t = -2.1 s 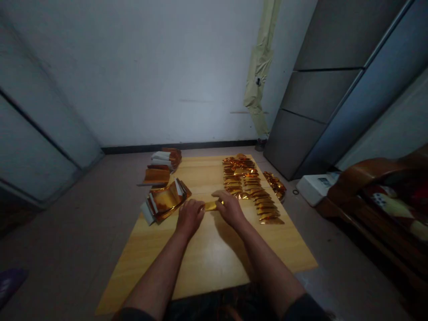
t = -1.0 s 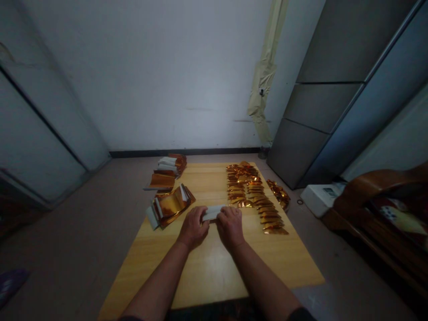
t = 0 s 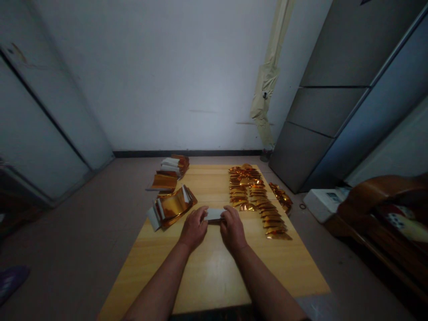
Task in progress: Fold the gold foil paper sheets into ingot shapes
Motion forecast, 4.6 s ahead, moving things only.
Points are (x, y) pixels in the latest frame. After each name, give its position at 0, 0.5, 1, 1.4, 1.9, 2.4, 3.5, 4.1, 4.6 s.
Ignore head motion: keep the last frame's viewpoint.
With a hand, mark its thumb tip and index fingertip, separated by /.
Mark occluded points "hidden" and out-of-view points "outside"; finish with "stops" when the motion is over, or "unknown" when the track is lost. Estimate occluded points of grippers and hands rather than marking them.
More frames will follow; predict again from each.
left hand: (204, 221)/(208, 209) (204, 219)/(207, 208) (204, 216)/(207, 212) (202, 214)/(205, 209) (202, 215)/(202, 215) (202, 217)/(208, 220) (204, 219)/(209, 219) (204, 220)/(210, 218) (205, 220)/(206, 226)
right hand: (226, 223)/(219, 218) (224, 222)/(219, 223) (220, 222)/(218, 224) (219, 223)/(217, 224) (219, 225)/(216, 225) (220, 228)/(217, 229) (223, 220)/(220, 224) stops

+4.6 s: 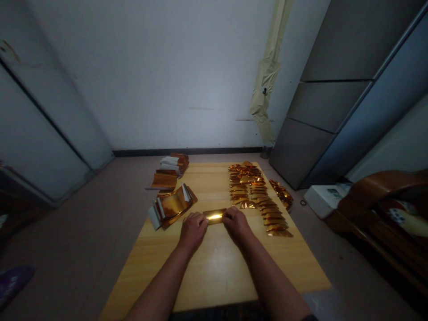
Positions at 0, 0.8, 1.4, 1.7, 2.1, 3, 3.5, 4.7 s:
left hand: (206, 218)/(207, 224) (205, 218)/(204, 223) (206, 218)/(205, 220) (213, 220)/(212, 222) (208, 231)/(213, 225) (206, 232)/(213, 224) (206, 232)/(213, 223) (211, 224)/(215, 219)
right hand: (227, 219)/(224, 221) (226, 217)/(223, 220) (228, 218)/(224, 219) (224, 217)/(222, 222) (222, 219)/(222, 219) (234, 218)/(230, 220) (216, 220)/(212, 223) (224, 219)/(222, 221)

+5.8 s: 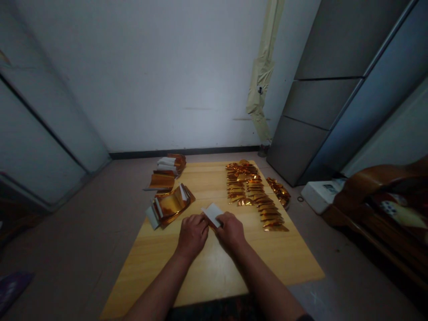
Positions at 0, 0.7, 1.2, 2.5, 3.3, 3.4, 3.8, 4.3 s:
gold foil paper sheet: (213, 216) (210, 219) (212, 218) (209, 220) (212, 222) stops
right hand: (217, 224)/(216, 223) (213, 235)/(214, 229) (209, 240)/(212, 226) (211, 224)/(211, 219) (214, 235)/(215, 226) (217, 238)/(218, 230) (217, 241)/(217, 233) (215, 243)/(213, 235)

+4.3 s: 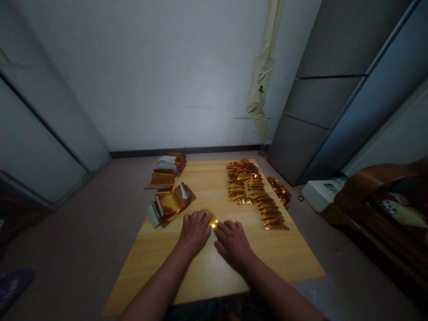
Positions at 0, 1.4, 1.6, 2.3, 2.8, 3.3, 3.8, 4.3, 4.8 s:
left hand: (209, 225)/(213, 214) (210, 225)/(213, 213) (213, 222)/(212, 211) (204, 226)/(211, 217) (210, 229)/(214, 218) (212, 226)/(213, 224) (210, 228)/(213, 227) (207, 231)/(212, 226) (210, 232)/(216, 227)
right hand: (216, 241)/(214, 233) (221, 242)/(222, 241) (220, 234)/(216, 230) (218, 232)/(220, 232) (219, 231)/(219, 231) (219, 227)/(218, 229) (220, 221)/(219, 225) stops

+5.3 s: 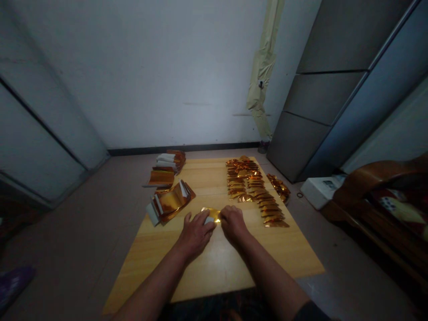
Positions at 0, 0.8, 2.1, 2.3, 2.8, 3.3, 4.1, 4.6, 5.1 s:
left hand: (209, 231)/(215, 227) (210, 221)/(212, 218) (204, 228)/(210, 221) (207, 225)/(209, 221) (207, 221)/(210, 221) (205, 222)/(209, 221) (199, 228)/(208, 221) (200, 231)/(209, 221) (200, 231)/(208, 221)
right hand: (224, 218)/(219, 219) (218, 224)/(215, 225) (216, 225)/(215, 224) (214, 226)/(214, 223) (215, 226)/(214, 223) (212, 223)/(210, 223) (213, 215)/(214, 220) stops

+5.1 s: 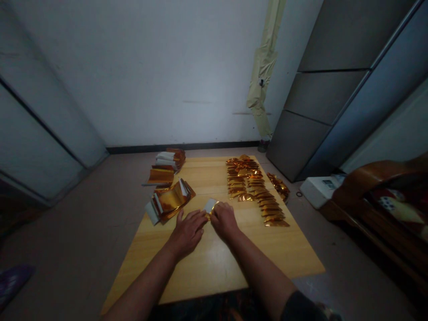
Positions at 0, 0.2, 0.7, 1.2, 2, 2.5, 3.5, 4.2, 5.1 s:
left hand: (199, 230)/(208, 220) (199, 230)/(208, 220) (199, 231)/(209, 219) (200, 232)/(209, 222) (200, 232)/(209, 222) (202, 229)/(208, 221) (203, 215)/(208, 212) (207, 220)/(209, 215) (207, 220)/(211, 217)
right hand: (212, 214)/(213, 216) (212, 214)/(213, 216) (212, 214)/(213, 216) (217, 214)/(213, 215) (220, 217)/(213, 216) (217, 215)/(213, 216) (215, 222)/(217, 224) (215, 221)/(215, 223) (216, 218)/(217, 220)

